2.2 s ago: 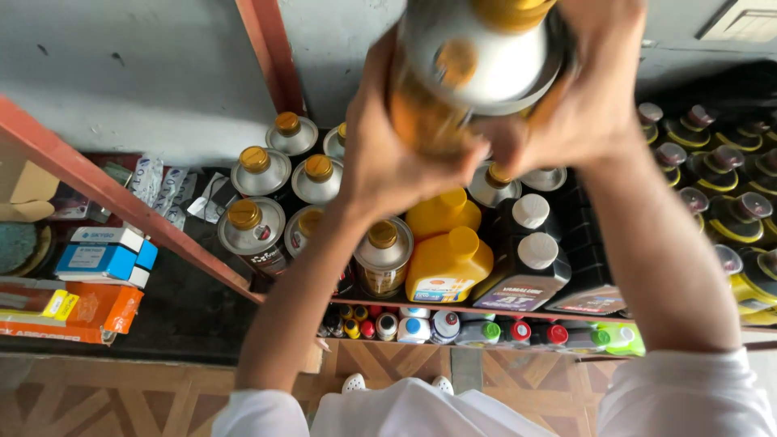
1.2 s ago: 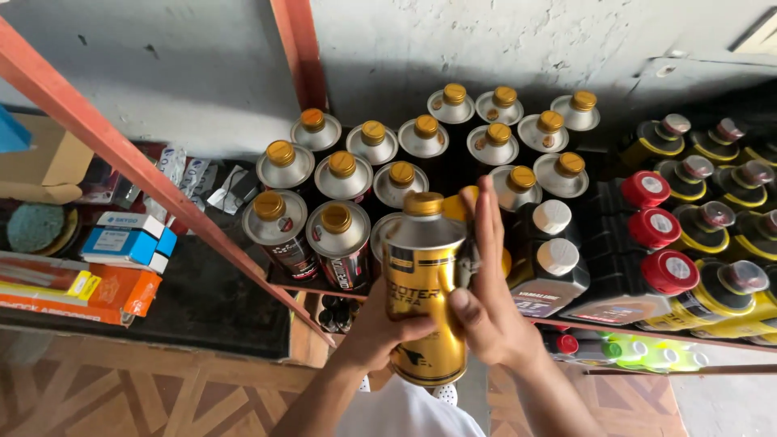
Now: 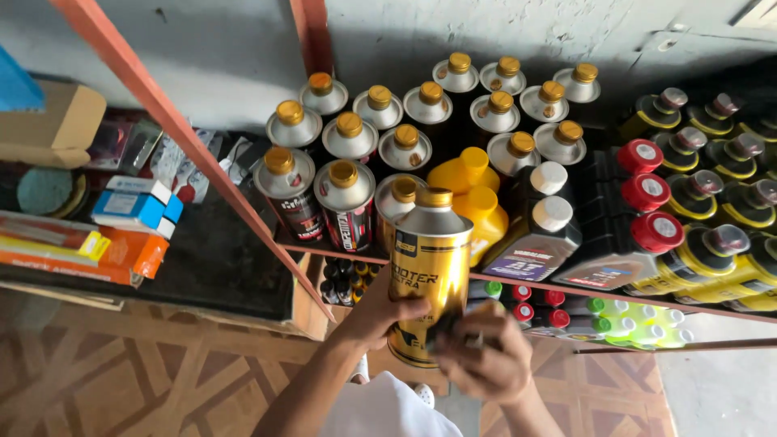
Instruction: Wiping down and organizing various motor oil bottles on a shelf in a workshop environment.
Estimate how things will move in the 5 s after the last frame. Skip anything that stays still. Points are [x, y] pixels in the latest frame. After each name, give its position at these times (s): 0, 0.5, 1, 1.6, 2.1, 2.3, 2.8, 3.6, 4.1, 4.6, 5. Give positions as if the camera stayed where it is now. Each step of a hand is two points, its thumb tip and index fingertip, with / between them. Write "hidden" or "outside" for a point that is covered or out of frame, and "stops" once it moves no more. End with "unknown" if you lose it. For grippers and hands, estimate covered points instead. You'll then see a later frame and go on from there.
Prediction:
gold metal oil can: [427, 282] [444, 307] [407, 296] [408, 305] [412, 310] [408, 307] [390, 304] [392, 326] [388, 311] [409, 296] [399, 292]
small dark rag: [447, 333] [465, 316] [428, 291] [443, 324] [439, 341] [425, 339] [398, 356] [416, 318] [424, 345] [443, 328] [424, 345]
left hand: [424, 312]/[431, 269] [441, 328]/[455, 287] [390, 302]/[414, 275] [392, 307]/[413, 280] [420, 343]/[392, 272] [406, 321]/[397, 265] [372, 306]/[379, 272] [380, 336]/[403, 303] [361, 313]/[399, 293] [414, 333]/[393, 258] [400, 309]/[396, 266]
right hand: [433, 352]/[438, 344] [462, 339]/[460, 331] [436, 330]/[426, 293] [380, 374]/[445, 299] [380, 373]/[447, 324] [382, 394]/[431, 321] outside/[387, 374] [392, 385]/[425, 300] [384, 424]/[420, 338] [380, 364]/[452, 322] [388, 409]/[410, 352]

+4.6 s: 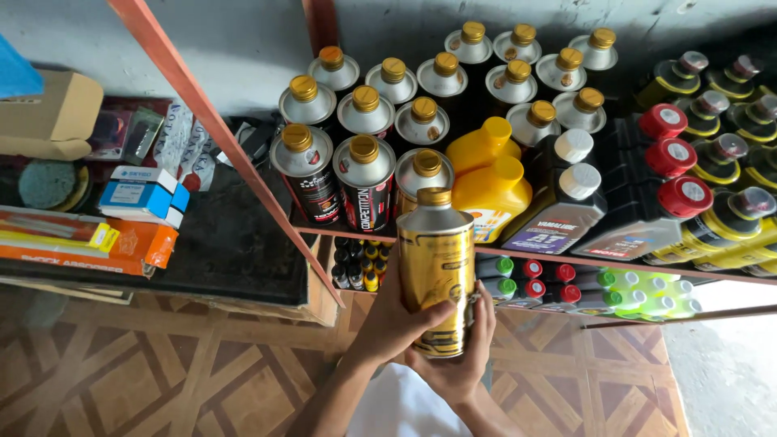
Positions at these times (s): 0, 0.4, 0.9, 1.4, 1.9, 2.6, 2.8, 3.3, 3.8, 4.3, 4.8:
gold metal oil can: [437, 276] [425, 272] [417, 278] [415, 290] [416, 285] [420, 273] [422, 281] [423, 289] [413, 278] [458, 268] [444, 270]
small dark rag: [472, 306] [453, 323] hidden hidden hidden hidden hidden hidden hidden hidden hidden
left hand: [446, 311]/[420, 238] [428, 289]/[420, 247] [421, 298]/[417, 251] [402, 306]/[421, 277] [400, 315]/[422, 266] [428, 300]/[408, 233] [431, 303]/[410, 242] [415, 312]/[430, 272] [393, 298]/[416, 263] [439, 293]/[424, 214] [450, 296]/[422, 229]
right hand: [408, 344]/[482, 299] [419, 388]/[441, 330] [418, 367]/[420, 278] [429, 326]/[445, 236] [399, 364]/[451, 287] [430, 359]/[442, 274] [426, 314]/[446, 226] [441, 329]/[463, 241] [416, 364]/[451, 288] [423, 336]/[489, 271] [450, 326]/[479, 242]

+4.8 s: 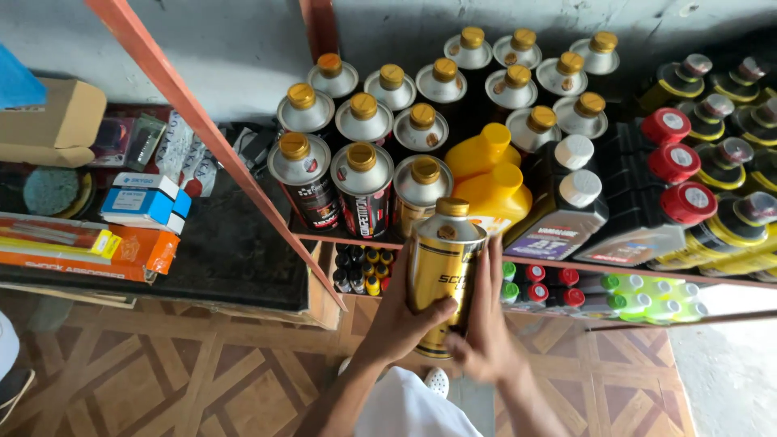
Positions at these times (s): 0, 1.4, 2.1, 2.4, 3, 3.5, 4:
gold metal oil can: [444, 279] [438, 293] [445, 292] [420, 281] [414, 285] [434, 285] [427, 283]
left hand: [451, 307]/[422, 238] [425, 324]/[431, 263] [457, 319]/[430, 244] [398, 324]/[403, 246] [412, 314]/[420, 264] [428, 313]/[419, 244] [435, 309]/[415, 247]
right hand: [450, 338]/[479, 252] [418, 367]/[472, 293] [460, 345]/[484, 247] [415, 391]/[412, 315] [426, 377]/[419, 299] [419, 364]/[479, 288] [418, 390]/[447, 312]

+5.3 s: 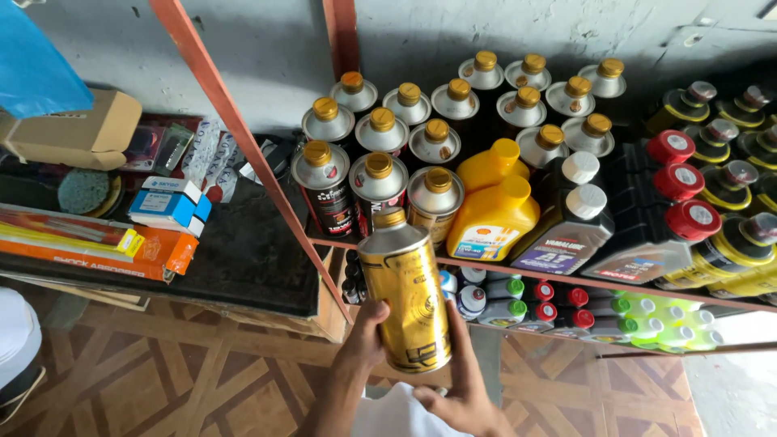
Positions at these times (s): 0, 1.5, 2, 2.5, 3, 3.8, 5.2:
gold metal oil can: [406, 295] [435, 302] [431, 295] [446, 284] [427, 286] [419, 278] [454, 342]
left hand: [387, 310]/[416, 275] [426, 313]/[441, 282] [417, 311]/[439, 272] [455, 309]/[432, 243] [419, 312]/[411, 253] [435, 314]/[422, 259] [444, 389]/[461, 308]
right hand: [413, 391]/[450, 309] [454, 328]/[473, 239] [418, 370]/[463, 298] [431, 372]/[485, 299] [430, 400]/[433, 323] [455, 327]/[447, 303] [470, 281]/[459, 269]

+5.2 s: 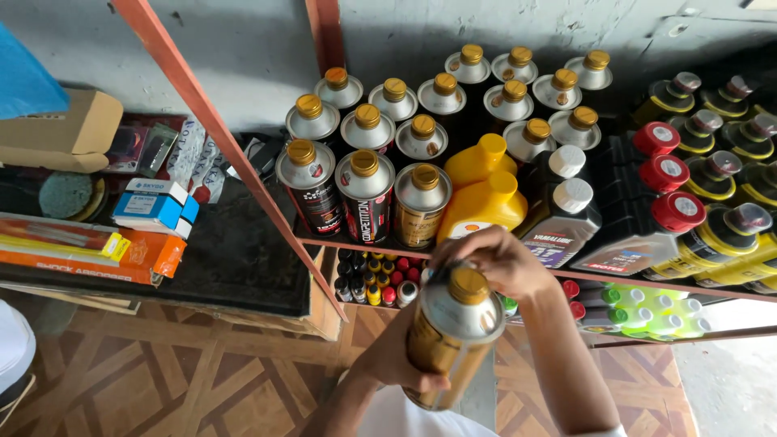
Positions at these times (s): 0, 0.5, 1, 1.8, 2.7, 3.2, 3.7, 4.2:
gold metal oil can: [449, 337] [441, 313] [475, 329] [501, 342] [439, 279] [490, 157] [510, 29] [494, 55]
small dark rag: [447, 269] [468, 280] [503, 266] [524, 296] [487, 243] [562, 164] outside outside
left hand: [440, 384]/[456, 303] [448, 351]/[435, 273] [482, 375]/[468, 294] [516, 393]/[491, 300] [436, 327]/[438, 243] [463, 240]/[477, 109] [509, 78]/outside [531, 71]/[499, 12]
right hand: [464, 277]/[453, 264] [479, 298]/[483, 288] [518, 281]/[511, 265] [543, 317]/[529, 299] [466, 291]/[475, 209] [495, 210]/[517, 100] [524, 56]/outside [510, 53]/outside

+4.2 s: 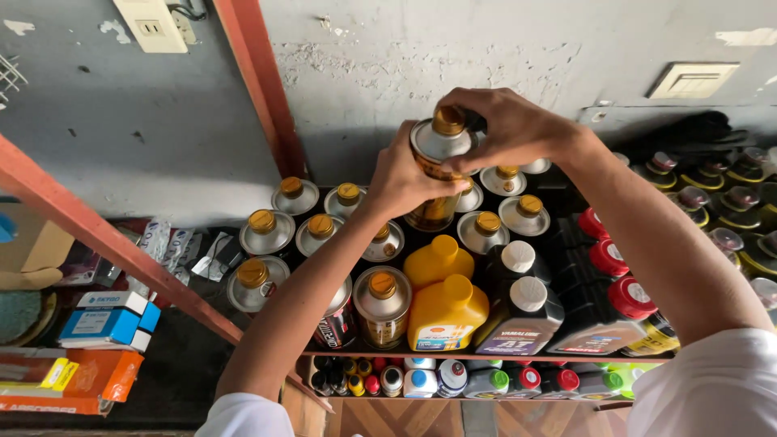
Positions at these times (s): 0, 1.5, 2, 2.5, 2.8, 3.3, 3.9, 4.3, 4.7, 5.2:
gold metal oil can: [438, 168] [435, 224] [433, 226] [429, 225] stops
small dark rag: [475, 121] [445, 202] [440, 206] [443, 204] [468, 174] [538, 221] [548, 295] hidden hidden hidden
black Yamalube oil bottle with white cap: [518, 319] [518, 319] [518, 319] [518, 319] [518, 319] [518, 319] [518, 319] [516, 317] [519, 340] [545, 391]
left hand: [474, 183]/[439, 127] [445, 229]/[422, 203] [437, 227]/[418, 211] [432, 232]/[417, 210] [424, 216]/[419, 196] [386, 251]/[388, 221] [405, 337]/[414, 315] [424, 354]/[433, 332] [430, 354]/[446, 334] [458, 424]/[450, 388]
right hand: [451, 170]/[441, 120] [441, 219]/[442, 211] [433, 227]/[447, 215] [433, 226]/[439, 212] [455, 192]/[452, 179] [538, 236]/[512, 208] [506, 319]/[539, 263] [493, 313]/[539, 285] [498, 346]/[542, 313] [543, 416]/[586, 367]

